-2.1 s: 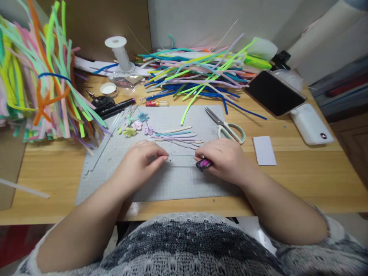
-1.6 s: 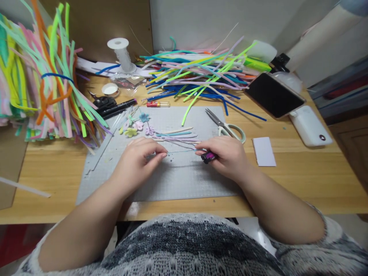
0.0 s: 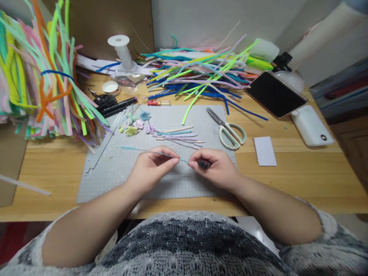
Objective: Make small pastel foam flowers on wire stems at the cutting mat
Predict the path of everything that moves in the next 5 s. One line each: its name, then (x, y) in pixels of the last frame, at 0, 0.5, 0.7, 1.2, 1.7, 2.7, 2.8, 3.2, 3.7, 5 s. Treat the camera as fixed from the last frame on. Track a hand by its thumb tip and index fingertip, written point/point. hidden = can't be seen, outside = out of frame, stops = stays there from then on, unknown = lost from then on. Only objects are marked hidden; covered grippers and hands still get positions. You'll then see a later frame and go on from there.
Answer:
black and purple lighter: (204, 164) (203, 156) (205, 157) (205, 157) (203, 157) (198, 158) (199, 157) (199, 157) (201, 157) (212, 157)
wire stem with blue fuzzy tips: (158, 153) (142, 152) (143, 153) (143, 153) (143, 153) (131, 158) (131, 157) (131, 157) (132, 155) (145, 152)
left hand: (181, 160)/(178, 160) (168, 151)/(165, 151) (168, 152)/(166, 152) (168, 152)/(166, 151) (169, 152)/(166, 152) (165, 153)/(162, 158) (166, 153)/(162, 158) (166, 154)/(162, 159) (167, 155)/(164, 159) (170, 154)/(164, 158)
right hand: (189, 165)/(190, 167) (192, 160)/(199, 156) (193, 161)/(201, 158) (195, 161)/(202, 159) (193, 162)/(200, 159) (187, 163)/(195, 159) (188, 163)/(195, 159) (188, 163)/(195, 159) (191, 162)/(198, 157) (193, 164)/(200, 152)

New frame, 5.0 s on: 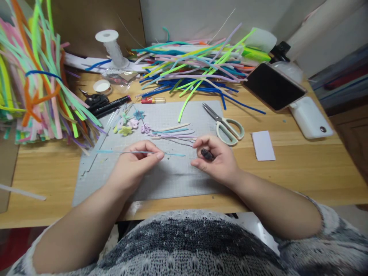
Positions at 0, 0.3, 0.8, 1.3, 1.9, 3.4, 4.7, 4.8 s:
black and purple lighter: (207, 155) (197, 168) (199, 152) (215, 125) (200, 119) (204, 120) (175, 90) (169, 85)
wire stem with blue fuzzy tips: (141, 152) (157, 162) (175, 146) (176, 156) stops
short blue and lilac pipe cleaner pieces: (171, 131) (171, 131) (171, 131) (171, 131) (171, 131) (178, 136) (175, 122) (175, 122)
left hand: (164, 154)/(159, 158) (177, 162)/(174, 165) (158, 148)/(148, 134) (141, 142)/(128, 128) (143, 142)/(135, 129) (170, 142)/(169, 136) (113, 125)/(114, 121) (105, 122)/(105, 118)
right hand: (189, 163)/(195, 150) (183, 166)/(183, 162) (202, 153)/(196, 150) (209, 131)/(208, 121) (207, 122)/(196, 113) (188, 152)/(188, 153) (180, 93)/(177, 92) (175, 89)/(173, 89)

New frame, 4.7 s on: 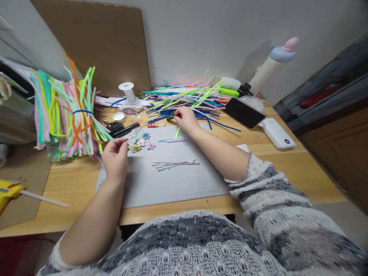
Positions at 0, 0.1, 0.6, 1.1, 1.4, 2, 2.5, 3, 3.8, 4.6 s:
red lighter: (156, 125) (156, 125) (152, 118) (188, 161) (190, 156) (182, 134) (186, 166) (194, 152) (202, 150) (181, 157)
wire stem with pale lavender fuzzy tips: (176, 163) (176, 163) (176, 163) (176, 163) (176, 163) (176, 163) (169, 169) (174, 160) (182, 151) (177, 143)
left hand: (129, 144)/(129, 141) (123, 143)/(123, 140) (132, 146)/(133, 143) (158, 164)/(159, 165) (158, 167)/(159, 169) (157, 167)/(158, 169) (156, 163)/(156, 166) (172, 163)/(169, 161) (165, 160)/(162, 159) (156, 158)/(154, 160)
right hand: (176, 120)/(174, 119) (172, 117)/(171, 117) (161, 121)/(159, 120) (188, 162)/(186, 163) (190, 158)/(185, 159) (182, 136)/(180, 133) (185, 169)/(180, 172) (178, 156)/(177, 155) (184, 151)/(182, 149) (178, 158)/(182, 163)

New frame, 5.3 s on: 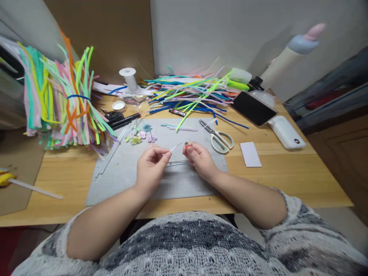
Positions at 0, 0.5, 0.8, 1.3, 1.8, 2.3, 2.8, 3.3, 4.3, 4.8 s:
red lighter: (187, 149) (186, 152) (186, 153) (185, 153) (186, 152) (191, 144) (191, 146) (194, 154) (202, 148) (207, 143)
wire stem with pale lavender fuzzy tips: (192, 136) (195, 138) (195, 137) (195, 137) (195, 138) (193, 137) (191, 133) (202, 144) (201, 141) (199, 140)
left hand: (170, 151)/(169, 153) (171, 156)/(169, 157) (170, 155)/(169, 156) (171, 156)/(169, 157) (171, 156)/(170, 157) (170, 155)/(168, 157) (167, 152)/(165, 154) (175, 159)/(172, 160) (172, 156)/(170, 158) (171, 155)/(169, 157)
right hand: (186, 147)/(186, 155) (183, 151)/(187, 153) (183, 153)/(187, 154) (182, 153)/(187, 153) (183, 152)/(187, 153) (190, 145)/(193, 146) (194, 140)/(186, 152) (187, 143)/(195, 162) (195, 137)/(202, 156) (201, 133)/(207, 151)

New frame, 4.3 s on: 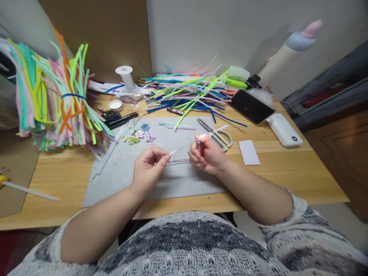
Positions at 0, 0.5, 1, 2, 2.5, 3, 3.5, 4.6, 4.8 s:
red lighter: (200, 147) (204, 142) (205, 141) (206, 138) (208, 132) (203, 135) (194, 142) (188, 152) (205, 146)
wire stem with pale lavender fuzzy tips: (198, 140) (197, 139) (195, 138) (192, 132) (190, 132) (190, 133) (192, 135) (180, 147) (180, 147)
left hand: (170, 155)/(168, 157) (168, 154)/(167, 157) (167, 154)/(166, 156) (164, 151)/(162, 153) (164, 150)/(162, 152) (165, 151)/(162, 153) (166, 151)/(163, 154) (154, 162)/(155, 163) (153, 159)/(154, 161)
right hand: (193, 136)/(200, 154) (199, 131)/(205, 149) (199, 131)/(206, 149) (210, 119)/(202, 145) (206, 129)/(206, 136) (201, 134)/(202, 139) (191, 143)/(193, 146) (184, 157)/(188, 156) (204, 150)/(199, 149)

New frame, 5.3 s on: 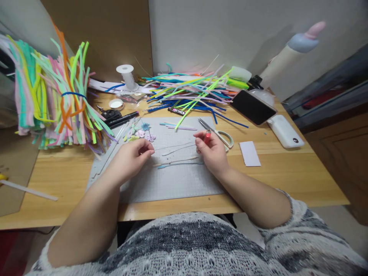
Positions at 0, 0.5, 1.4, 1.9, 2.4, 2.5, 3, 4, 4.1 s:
red lighter: (208, 139) (216, 133) (185, 152) (184, 154) (184, 155) (184, 153) (187, 149) (193, 157) (193, 157)
wire stem with pink fuzzy tips: (175, 146) (178, 139) (191, 135) (199, 139) (200, 140) (200, 140) (198, 138) (202, 146) (203, 146)
left hand: (153, 152)/(152, 155) (156, 146)/(154, 144) (166, 150)/(163, 152) (170, 154)/(169, 156) (171, 155)/(170, 157) (171, 155)/(169, 157) (169, 154)/(168, 156) (175, 159)/(172, 160) (175, 159)/(172, 161)
right hand: (197, 139)/(196, 136) (202, 134)/(203, 135) (185, 152)/(185, 153) (181, 157)/(184, 155) (180, 156)/(183, 154) (180, 155)/(184, 153) (184, 152)/(187, 151) (188, 143)/(194, 165) (188, 144)/(194, 165)

